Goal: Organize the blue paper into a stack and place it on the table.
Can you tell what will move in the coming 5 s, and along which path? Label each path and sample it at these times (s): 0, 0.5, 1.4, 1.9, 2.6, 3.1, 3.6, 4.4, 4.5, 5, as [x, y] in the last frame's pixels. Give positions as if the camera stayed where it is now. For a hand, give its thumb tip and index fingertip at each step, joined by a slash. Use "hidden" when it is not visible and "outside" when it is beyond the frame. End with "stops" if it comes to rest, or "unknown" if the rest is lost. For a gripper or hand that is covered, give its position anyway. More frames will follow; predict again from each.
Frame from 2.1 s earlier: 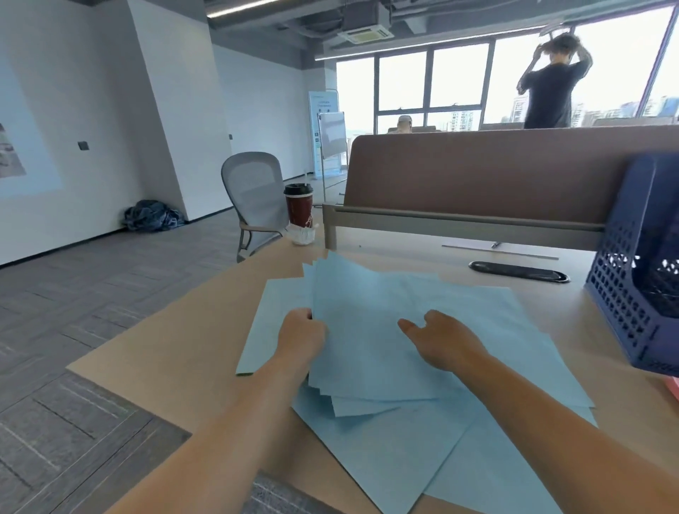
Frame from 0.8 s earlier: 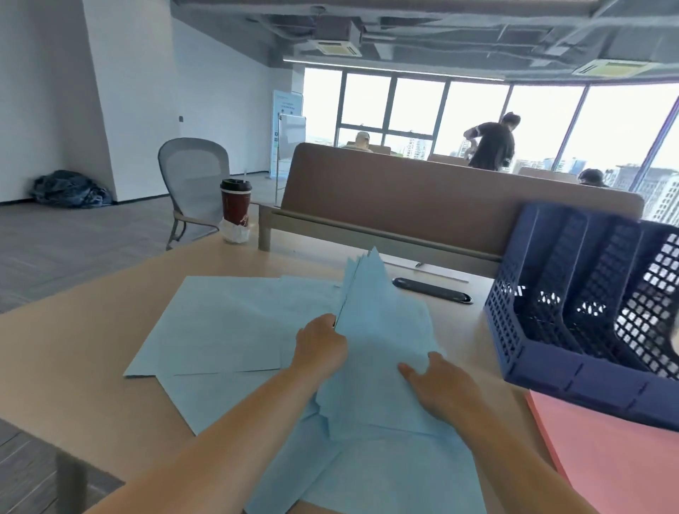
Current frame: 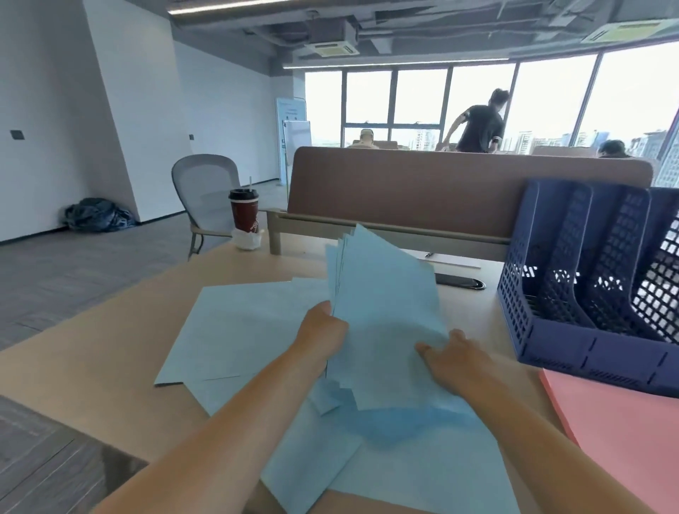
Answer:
stack of blue paper: [388, 329] [293, 321] [322, 346] [310, 333] [234, 333] [236, 330] [288, 347] [312, 348] [316, 350] [242, 370]
left hand: [340, 329]/[351, 319] [244, 321]/[255, 311] [268, 340]/[279, 336] [258, 335]/[271, 323] [182, 327]/[190, 323] [182, 318]/[192, 313] [218, 362]/[229, 348] [280, 347]/[275, 341] [271, 350]/[275, 337] [187, 378]/[197, 363]
right hand: [417, 339]/[448, 341] [341, 332]/[348, 340] [362, 336]/[378, 343] [358, 325]/[372, 327] [255, 337]/[291, 329] [275, 327]/[302, 319] [343, 326]/[366, 333] [344, 336]/[371, 338] [344, 338]/[372, 336] [286, 362]/[323, 350]

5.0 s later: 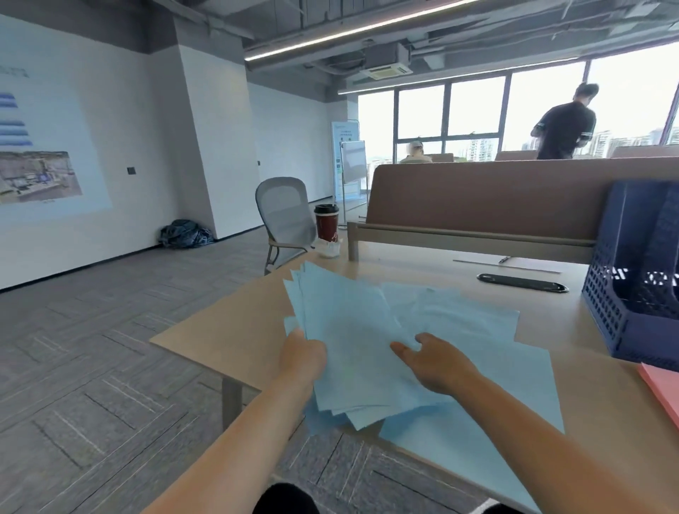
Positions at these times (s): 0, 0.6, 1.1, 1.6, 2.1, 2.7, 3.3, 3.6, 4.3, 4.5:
stack of blue paper: [356, 344] [345, 356] [363, 328] [430, 330] [466, 385] [469, 381] [445, 322] [430, 326] [401, 319] [399, 321]
left hand: [318, 347]/[323, 336] [297, 350]/[294, 345] [314, 338]/[325, 316] [378, 330]/[381, 322] [412, 363]/[405, 353] [408, 357]/[413, 349] [398, 307]/[397, 308] [383, 313]/[381, 308] [356, 309]/[362, 306] [354, 305]/[358, 308]
right hand: [394, 339]/[419, 335] [374, 352]/[406, 341] [399, 315]/[416, 329] [471, 334]/[474, 333] [522, 370]/[519, 372] [530, 373]/[528, 379] [493, 326]/[494, 321] [481, 330]/[478, 322] [445, 318]/[447, 315] [440, 318]/[447, 318]

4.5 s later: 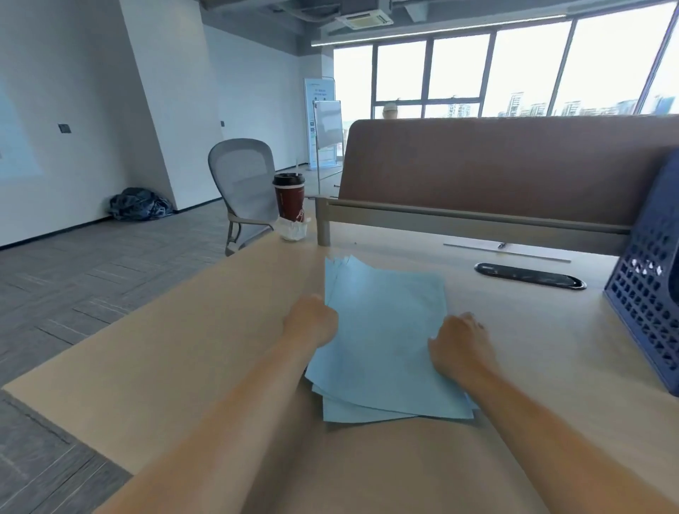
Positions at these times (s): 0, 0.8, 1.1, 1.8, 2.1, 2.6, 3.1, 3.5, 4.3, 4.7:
stack of blue paper: [384, 339] [390, 347] [395, 354] [492, 269] [506, 322] [503, 294] [508, 327] [518, 337] [483, 390] [503, 295]
left hand: [322, 319]/[329, 321] [329, 320]/[332, 316] [337, 344]/[340, 332] [400, 285]/[402, 260] [436, 271]/[421, 247] [428, 269]/[423, 254] [440, 222]/[413, 203] [441, 183]/[433, 18] [415, 268]/[417, 269] [442, 197]/[435, 189]
right hand: [440, 336]/[447, 333] [460, 344]/[459, 339] [464, 347]/[462, 342] [556, 281]/[549, 277] [594, 274]/[570, 275] [573, 279]/[560, 274] [617, 222]/[613, 212] [650, 189]/outside [554, 271]/[542, 281] [559, 287]/[543, 283]

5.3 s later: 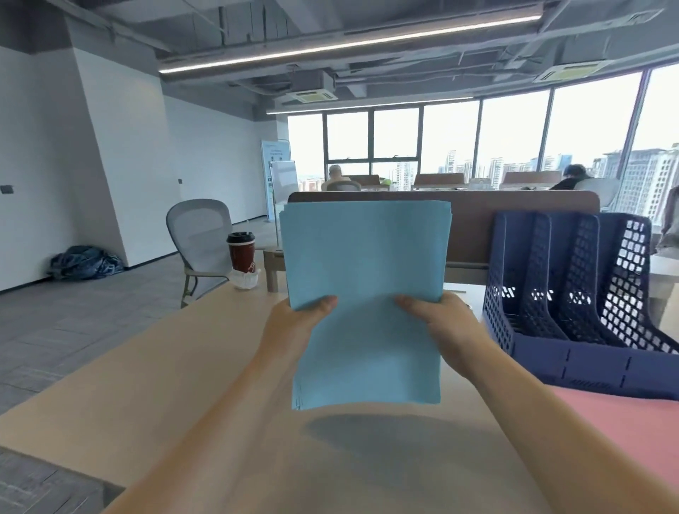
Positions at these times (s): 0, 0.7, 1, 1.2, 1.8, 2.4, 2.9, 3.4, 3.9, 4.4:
stack of blue paper: [366, 302] [371, 292] [379, 314] [379, 316] [379, 314] [388, 310] [450, 301] outside outside outside
left hand: [337, 299]/[336, 291] [343, 302]/[342, 308] [346, 305]/[343, 307] [347, 309]/[345, 305] [342, 300]/[341, 290] [360, 334]/[363, 326] [431, 345]/[424, 340] outside outside outside
right hand: [394, 295]/[394, 295] [395, 308]/[398, 314] [406, 311]/[406, 310] [405, 302]/[404, 302] [406, 297]/[408, 294] [410, 336]/[413, 336] [496, 350]/[494, 347] outside outside outside

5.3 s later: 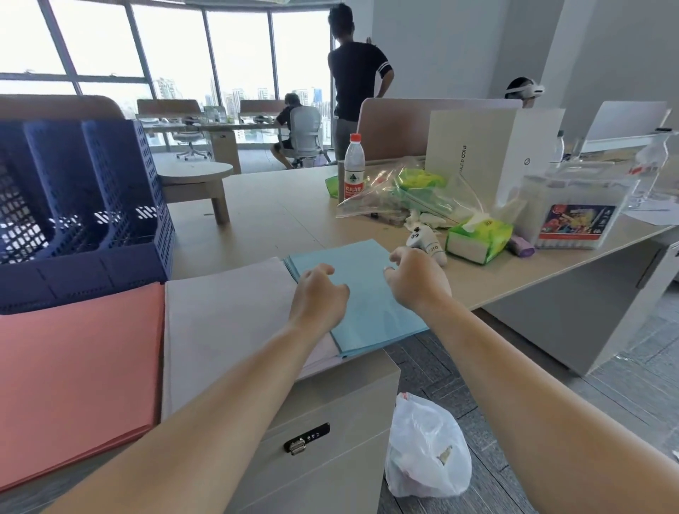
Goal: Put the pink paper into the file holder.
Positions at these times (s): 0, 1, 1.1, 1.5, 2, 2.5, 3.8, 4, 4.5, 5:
stack of pink paper: [76, 376] [76, 376] [61, 386] [78, 376] [78, 379] [97, 378] outside outside outside outside
left hand: [341, 283]/[330, 266] outside outside outside outside outside outside outside outside outside
right hand: [390, 265]/[395, 255] [46, 348]/[64, 339] [66, 350]/[79, 349] [40, 370]/[83, 346] outside/[86, 334] [32, 360]/[99, 334] outside outside outside outside

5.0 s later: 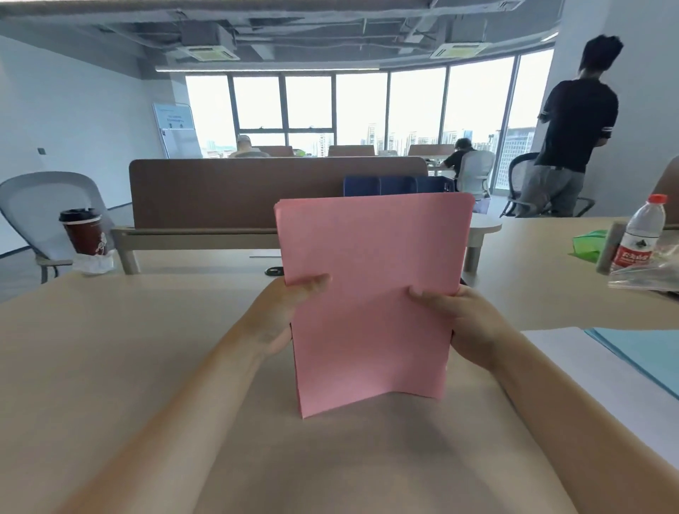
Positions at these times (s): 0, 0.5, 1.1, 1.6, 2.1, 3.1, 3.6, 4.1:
stack of pink paper: [371, 300] [375, 287] [375, 276] [375, 272] [374, 274] [340, 275] [346, 179] [357, 182]
left hand: [331, 284]/[340, 271] [343, 268]/[343, 265] [343, 279]/[347, 274] [341, 279]/[339, 278] [344, 286]/[342, 284] [286, 234]/[273, 267] [326, 154]/[329, 177] [352, 164]/[353, 176]
right hand: [410, 294]/[401, 289] [399, 277]/[396, 277] [400, 293]/[395, 295] [403, 305]/[398, 303] [397, 307]/[398, 304] [368, 275]/[386, 283] [330, 243]/[346, 235] [368, 235]/[363, 229]

